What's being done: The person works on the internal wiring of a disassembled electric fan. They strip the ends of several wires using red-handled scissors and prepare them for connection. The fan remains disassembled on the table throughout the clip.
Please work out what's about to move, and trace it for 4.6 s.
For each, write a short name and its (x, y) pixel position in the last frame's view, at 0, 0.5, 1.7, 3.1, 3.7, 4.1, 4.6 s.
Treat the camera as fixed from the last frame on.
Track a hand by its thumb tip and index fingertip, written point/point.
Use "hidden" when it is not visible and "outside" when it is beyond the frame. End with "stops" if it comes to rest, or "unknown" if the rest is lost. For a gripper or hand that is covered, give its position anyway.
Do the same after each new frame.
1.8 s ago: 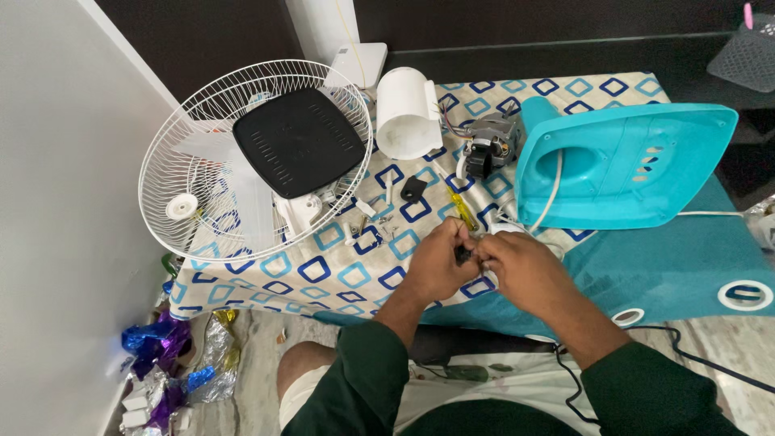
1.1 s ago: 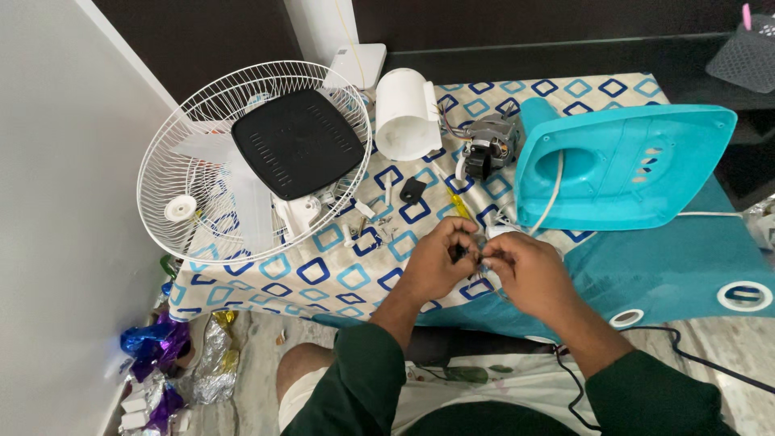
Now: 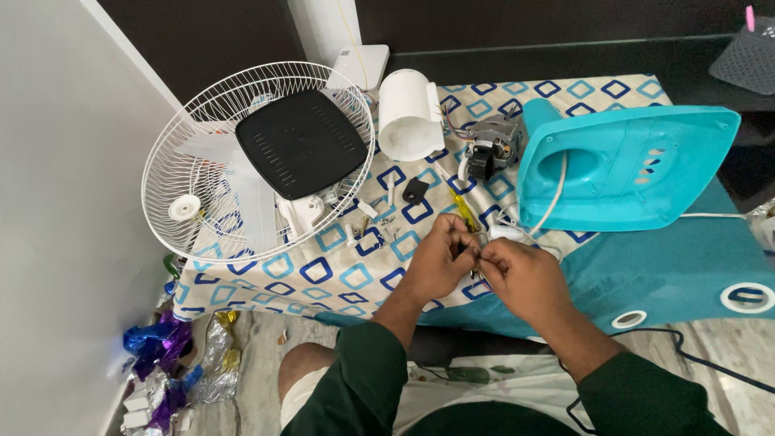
black push-button switch block: (457, 251) (459, 257) (468, 257) (451, 245) (453, 236) stops
left hand: (474, 252)/(465, 231) (482, 260)/(485, 249) (461, 234)/(466, 240) (466, 284)/(470, 248) (436, 262)/(443, 244) (436, 259)/(442, 237) (445, 257)/(441, 239)
right hand: (480, 263)/(486, 256) (487, 263)/(493, 253) (492, 268)/(489, 243) (491, 274)/(483, 256) (494, 272)/(498, 261) (496, 271)/(497, 257) (462, 261)/(467, 254)

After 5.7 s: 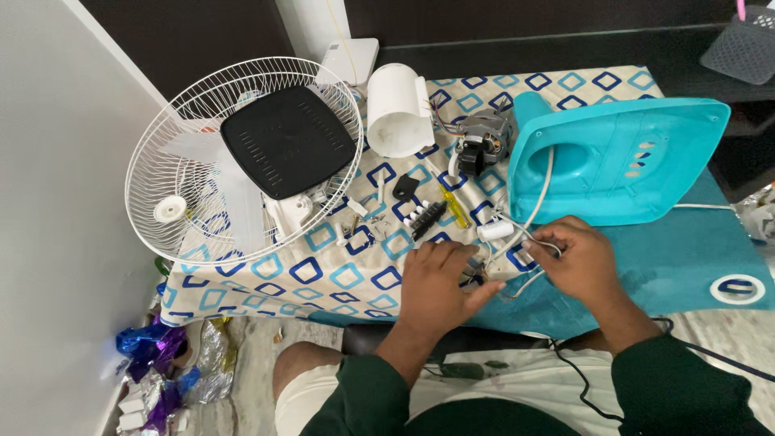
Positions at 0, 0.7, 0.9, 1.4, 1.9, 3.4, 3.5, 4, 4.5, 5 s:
thick white multi-wire cable: (536, 208) (533, 205) (531, 208) (542, 222) (548, 223) (557, 215) (559, 213) (573, 228) (558, 254) (560, 254)
turquoise plastic fan base: (612, 161) (612, 161) (612, 161) (612, 161) (612, 161) (638, 150) (642, 149) (628, 155) stops
thin white power cord: (545, 245) (524, 251) (523, 250) (491, 268) (489, 268) (515, 223) (519, 224) (533, 235) (533, 239) (674, 207)
left hand: (496, 287)/(472, 254) (465, 258)/(461, 258) (472, 265)/(467, 271) (490, 283)/(490, 282) (478, 273)/(493, 285) (378, 249)/(385, 265) (380, 251)/(389, 269) (376, 241)/(385, 258) (382, 242)/(400, 251) (414, 244)/(435, 241)
right hand: (526, 245)/(535, 239) (530, 266)/(530, 258) (528, 263)/(526, 254) (495, 276)/(484, 251) (487, 278)/(471, 260) (542, 210)/(557, 201) (547, 214)/(561, 202) (571, 217)/(586, 201) (551, 250)/(558, 233) (573, 243)/(560, 233)

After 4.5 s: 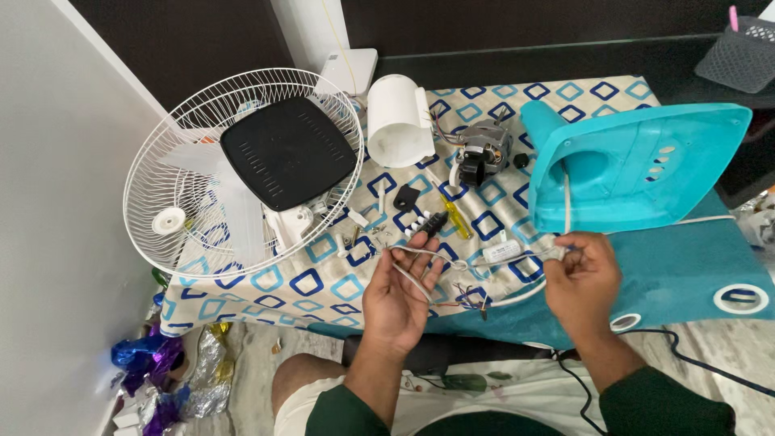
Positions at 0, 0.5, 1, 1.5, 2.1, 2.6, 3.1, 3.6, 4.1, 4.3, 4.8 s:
thick white multi-wire cable: (559, 264) (562, 264) (529, 256) (462, 258) (382, 257) (350, 254) (367, 263) (335, 258) (324, 254) (324, 251) (339, 254)
white cylindrical capacitor with leads: (501, 252) (501, 252) (501, 252) (501, 252) (501, 252) (501, 252) (501, 252) (501, 252) (501, 252) (501, 252) (492, 265)
thin white power cord: (539, 252) (683, 222) (683, 222) (683, 222) (683, 222) (633, 236) (612, 241) (624, 230) (630, 240) (643, 299) (643, 299)
left hand: (382, 252)/(400, 262) (415, 254)/(435, 251) (430, 275)/(415, 237) (466, 269)/(487, 274) (351, 245)/(378, 252) (303, 243)/(332, 244) (345, 243)/(353, 234) (314, 239)/(323, 221) (305, 247)/(298, 220) (306, 250)/(293, 226) (317, 249)/(328, 232)
right hand: (551, 259)/(559, 242) (574, 253)/(561, 242) (521, 278)/(509, 270) (477, 313)/(480, 318) (486, 312)/(484, 287) (483, 308)/(478, 270) (509, 281)/(508, 268) (617, 234)/(623, 231) (609, 261)/(637, 229) (569, 269)/(595, 236) (481, 278)/(471, 257)

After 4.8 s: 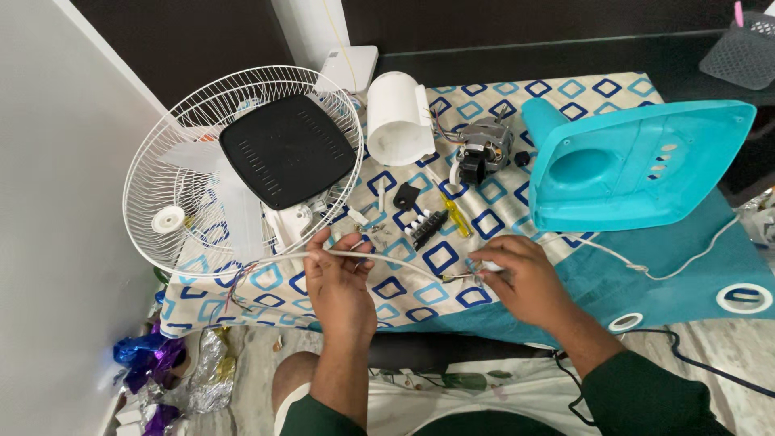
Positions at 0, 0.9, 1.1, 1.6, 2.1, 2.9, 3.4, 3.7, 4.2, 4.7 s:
thick white multi-wire cable: (339, 253) (350, 224) (353, 221) (358, 227) (358, 226) (361, 228) (363, 228) (364, 228) (373, 232) (371, 232)
white cylindrical capacitor with leads: (492, 264) (506, 249) (507, 250) (513, 256) (513, 256) (508, 265) stops
left hand: (317, 248)/(328, 231) (419, 221)/(415, 202) (418, 220)/(413, 201) (426, 223)/(423, 207) (433, 230)/(423, 207) (435, 233)/(427, 210) (433, 232)/(425, 213) (432, 232)/(425, 212) (455, 249)/(443, 213) (451, 239)/(444, 231)
right hand: (482, 276)/(472, 256) (506, 251)/(498, 233) (502, 253)/(492, 234) (496, 261)/(498, 250) (513, 231)/(504, 233) (493, 253)/(494, 250) (499, 245)/(504, 249) (497, 247)/(501, 250) (490, 253)/(488, 247) (493, 250)/(495, 253)

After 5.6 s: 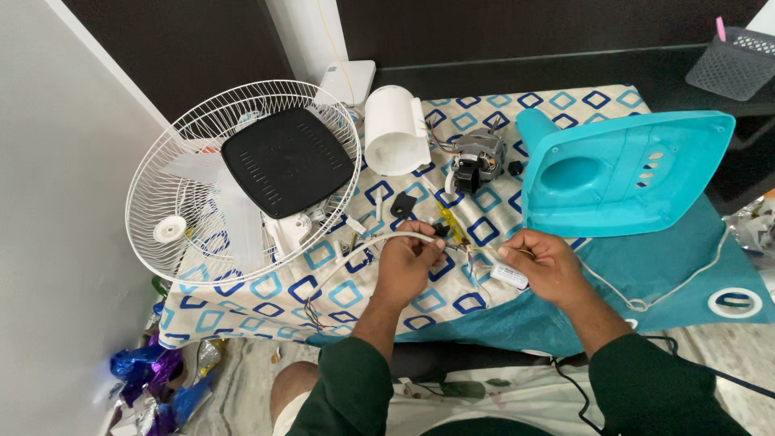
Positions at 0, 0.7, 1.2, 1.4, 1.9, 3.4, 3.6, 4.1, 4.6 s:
thick white multi-wire cable: (366, 245) (352, 242) (353, 245) (352, 246) (349, 244) (377, 221) (385, 217) (397, 216) (413, 206)
white cylindrical capacitor with leads: (509, 275) (514, 273) (518, 274) (523, 273) (528, 271) (516, 274) (514, 276) (514, 280) (510, 282)
left hand: (442, 242)/(434, 233) (423, 232)/(412, 224) (420, 234)/(407, 225) (418, 233)/(404, 225) (410, 230)/(398, 225) (464, 254)/(465, 242) (481, 249)/(485, 245) (484, 265)/(480, 270) (487, 265)/(487, 269)
right hand: (503, 251)/(502, 258) (521, 243)/(520, 246) (536, 241)/(534, 246) (545, 237)/(546, 242) (565, 229)/(569, 236) (513, 250)/(506, 246) (509, 256)/(502, 250) (510, 260)/(488, 240) (496, 262)/(498, 259)

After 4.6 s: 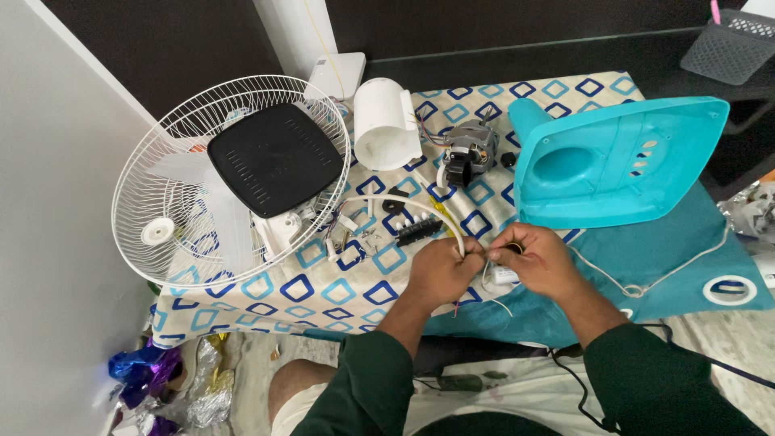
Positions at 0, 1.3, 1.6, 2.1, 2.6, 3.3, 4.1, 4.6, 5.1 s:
thick white multi-wire cable: (406, 200) (394, 186) (394, 189) (391, 179) (397, 188) (467, 183) (471, 182) (471, 182) (463, 176)
white cylindrical capacitor with leads: (505, 275) (527, 271) (529, 273) (539, 286) (537, 297) (532, 301) (516, 304) (509, 303) (519, 302)
left hand: (481, 258)/(481, 263) (423, 222)/(459, 221) (431, 223)/(452, 232) (435, 226)/(439, 221) (453, 239)/(457, 225) (528, 262)/(516, 256) (522, 256)/(518, 257) (518, 256)/(511, 265) (506, 244)/(511, 252)
right hand: (490, 255)/(493, 252) (546, 218)/(545, 238) (537, 233)/(546, 240) (552, 283)/(537, 258) (548, 258)/(544, 245) (533, 251)/(529, 242) (527, 256)/(521, 255) (526, 260)/(523, 258) (522, 253)/(515, 251)

